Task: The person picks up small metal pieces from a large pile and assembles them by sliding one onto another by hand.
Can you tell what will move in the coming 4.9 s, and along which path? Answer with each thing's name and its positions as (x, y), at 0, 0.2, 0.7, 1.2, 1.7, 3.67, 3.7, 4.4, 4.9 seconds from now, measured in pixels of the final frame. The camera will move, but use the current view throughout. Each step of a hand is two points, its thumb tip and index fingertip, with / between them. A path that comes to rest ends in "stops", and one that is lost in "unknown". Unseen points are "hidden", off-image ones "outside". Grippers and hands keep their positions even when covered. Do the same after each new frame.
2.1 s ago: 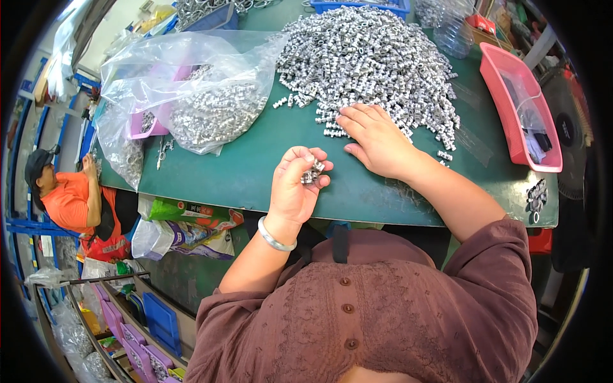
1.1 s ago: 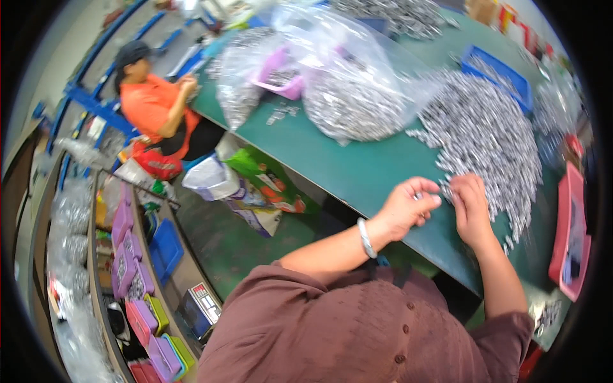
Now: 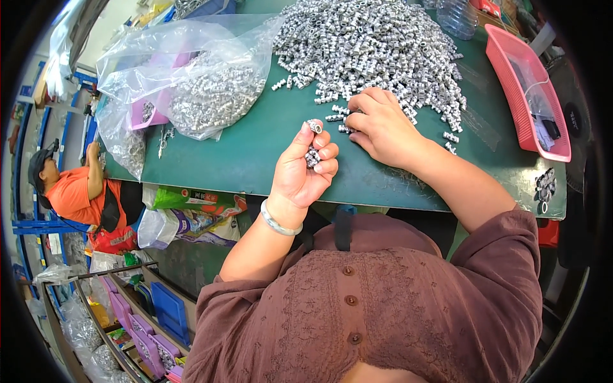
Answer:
left hand: (304, 123)/(315, 127) (303, 123)/(314, 128) (296, 123)/(307, 131) (300, 125)/(312, 131) (332, 145)/(327, 141) (327, 143)/(322, 138) (325, 143)/(320, 138) (293, 136)/(300, 129) (317, 128)/(322, 128)
right hand: (356, 136)/(354, 126) (356, 137)/(356, 129) (358, 135)/(357, 128) (356, 127)/(357, 120) (359, 126)/(360, 119) (351, 132)/(345, 119) stops

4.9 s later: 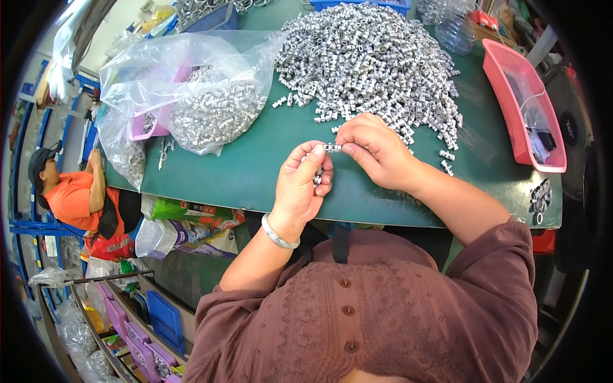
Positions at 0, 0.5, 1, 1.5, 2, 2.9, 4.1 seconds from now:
first bunch of small metal pieces: (317, 174) (306, 163) (233, 83) hidden hidden hidden hidden
small ribbed metal piece: (332, 148) (311, 135) hidden hidden hidden hidden hidden
left hand: (316, 147)/(321, 146) (300, 135)/(311, 138) (226, 52)/(229, 57) (193, 76)/(189, 72) (253, 98)/(251, 85) (328, 73)/(310, 54) (352, 146)/(338, 103)
right hand: (347, 147)/(343, 142) (392, 90)/(376, 45) (399, 131)/(389, 117) (393, 136)/(387, 126) (398, 138)/(392, 124) (355, 142)/(351, 109) (353, 134)/(345, 101)

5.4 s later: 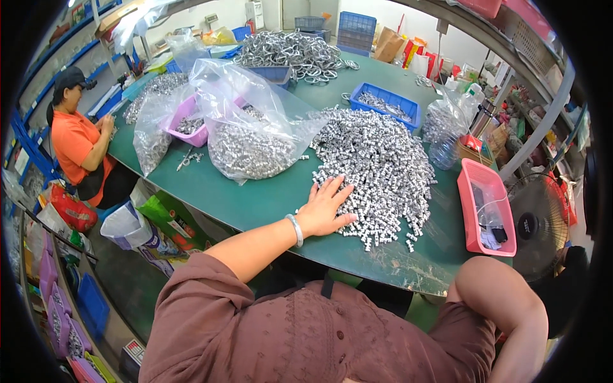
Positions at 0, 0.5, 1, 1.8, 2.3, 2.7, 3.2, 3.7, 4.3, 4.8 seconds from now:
small ribbed metal piece: hidden hidden hidden (313, 168) (323, 181) (319, 65) (343, 184) (341, 198) hidden hidden
small ribbed metal piece: hidden hidden hidden hidden hidden hidden (358, 196) (357, 199) (350, 204) (346, 204)
left hand: (352, 218)/(350, 186) (354, 217)/(351, 185) (330, 172)/(327, 154) (301, 178)/(310, 167) (320, 187)/(325, 172) (319, 79)/(323, 65) (334, 181)/(346, 178) (334, 194)/(342, 194) (343, 204)/(347, 199) (337, 201)/(342, 197)

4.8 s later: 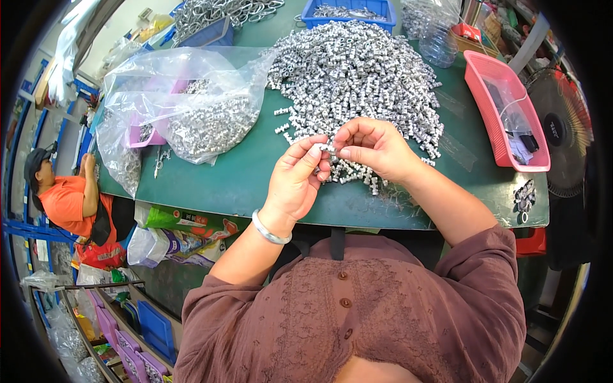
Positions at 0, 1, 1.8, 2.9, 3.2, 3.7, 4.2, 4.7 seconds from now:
small ribbed metal piece: (283, 174) (283, 174) (295, 169) hidden hidden hidden hidden hidden
small ribbed metal piece: hidden hidden hidden (294, 173) (294, 175) (294, 163) (280, 163) hidden
left hand: (315, 148)/(321, 139) (276, 181)/(271, 169) (285, 170)/(293, 171) (286, 152)/(282, 138) (274, 149)/(270, 153) (278, 167)/(284, 153) (269, 159)/(278, 159) (260, 163)/(268, 162)
right hand: (344, 152)/(338, 142) (277, 95)/(268, 84) (307, 172)/(302, 164) (306, 180)/(301, 166) (303, 177)/(303, 170) (303, 167)/(303, 159) (314, 176)/(311, 165) (311, 175)/(307, 163)

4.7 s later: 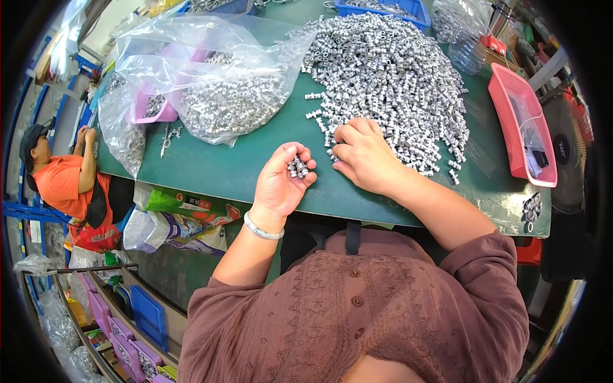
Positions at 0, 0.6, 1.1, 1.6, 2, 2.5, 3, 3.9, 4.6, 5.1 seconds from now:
second bunch of small metal pieces: (298, 169) (301, 175) (313, 175) (302, 166) (301, 173) (315, 177) (306, 173) (318, 180) (296, 177) (305, 179)
small ribbed metal piece: hidden (330, 170) (326, 156) (304, 155) hidden hidden hidden hidden hidden hidden
small ribbed metal piece: hidden hidden hidden hidden (341, 160) (331, 157) (310, 154) hidden hidden hidden
small ribbed metal piece: hidden hidden hidden hidden hidden hidden (346, 172) (331, 153) hidden hidden
left hand: (290, 148)/(299, 148) (305, 153)/(307, 150) (315, 153)/(321, 147) (294, 146)/(305, 148) (296, 151)/(302, 149) (317, 150)/(322, 149) (301, 145)/(309, 146) (320, 152)/(327, 144) (292, 151)/(300, 147) (307, 154)/(315, 152)
right hand: (341, 165)/(338, 153) (342, 169)/(341, 165) (338, 162)/(338, 156) (346, 176)/(342, 160) (348, 168)/(340, 155) (340, 169)/(335, 142) (354, 177)/(357, 171) (343, 160)/(341, 140) (337, 150)/(334, 134) (338, 150)/(333, 141)

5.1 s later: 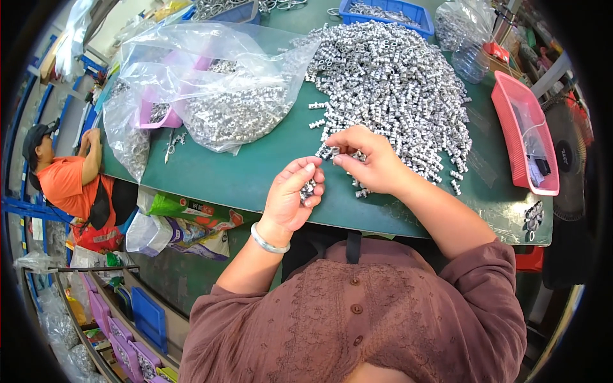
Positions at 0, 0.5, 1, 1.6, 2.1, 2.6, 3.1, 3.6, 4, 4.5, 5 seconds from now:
second bunch of small metal pieces: (307, 190) (317, 190) (316, 191) (294, 185) (290, 182) (311, 184) (320, 186) (306, 177) (298, 183) (291, 188) (296, 180)
small ribbed metal piece: (333, 151) (336, 157) (331, 166) (295, 166) (288, 162) hidden hidden hidden hidden hidden hidden
small ribbed metal piece: hidden hidden hidden hidden (327, 158) (314, 163) (324, 162) (325, 161) hidden hidden hidden
small ribbed metal piece: hidden hidden hidden hidden hidden hidden hidden hidden hidden (326, 157) (317, 169)
left hand: (309, 165)/(317, 163) (316, 162)/(327, 171) (313, 158)/(326, 169) (287, 156)/(297, 165) (281, 152)/(291, 162) (302, 148)/(313, 155) (307, 145)/(322, 152) (329, 165)/(321, 161) (294, 161)/(292, 163) (288, 164)/(290, 154) (314, 175)/(313, 159)
right hand: (340, 161)/(335, 152) (348, 156)/(338, 150) (345, 167)/(334, 159) (335, 150)/(333, 139) (338, 163)/(331, 152) (320, 167)/(311, 156) (328, 170)/(326, 161) (340, 170)/(338, 167) (347, 155)/(340, 149) (336, 155)/(332, 150) (331, 170)/(330, 162)

